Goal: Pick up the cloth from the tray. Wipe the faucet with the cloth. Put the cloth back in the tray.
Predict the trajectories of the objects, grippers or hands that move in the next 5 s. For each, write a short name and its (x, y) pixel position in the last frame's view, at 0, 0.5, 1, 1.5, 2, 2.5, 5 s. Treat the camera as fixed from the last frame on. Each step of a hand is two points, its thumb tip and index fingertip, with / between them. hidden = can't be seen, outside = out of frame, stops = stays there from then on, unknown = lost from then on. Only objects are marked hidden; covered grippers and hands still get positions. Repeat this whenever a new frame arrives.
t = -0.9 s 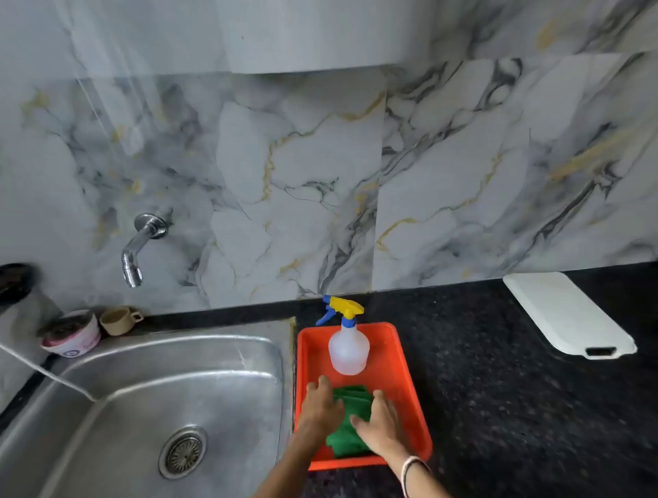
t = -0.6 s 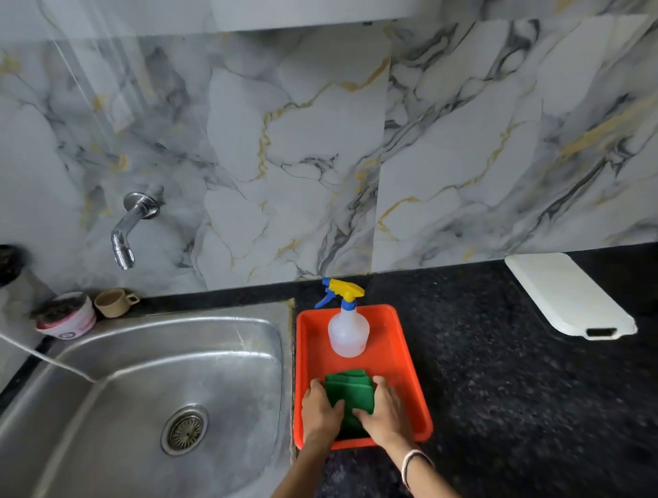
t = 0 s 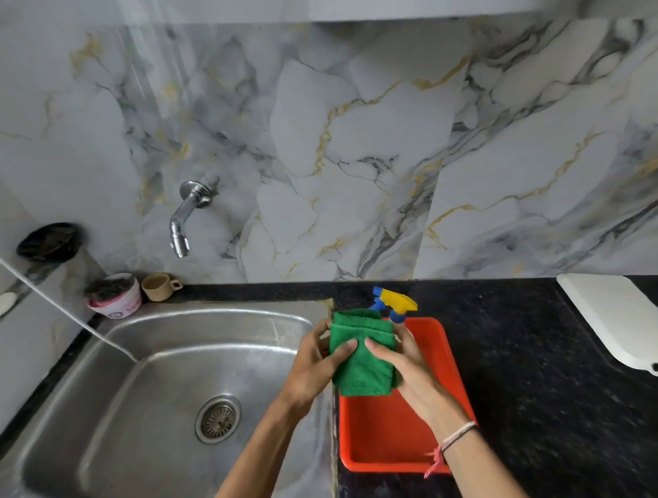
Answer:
folded green cloth: (363, 353) (229, 227) (174, 203) (178, 239) (240, 217) (166, 203) hidden
left hand: (354, 341)/(352, 325) (159, 162)/(151, 155) (163, 127)/(154, 90) stops
right hand: (362, 343)/(366, 326) (229, 232)/(234, 215) (199, 206)/(171, 199) (186, 242)/(177, 233) (243, 215)/(245, 205) (141, 217)/(166, 202) unknown

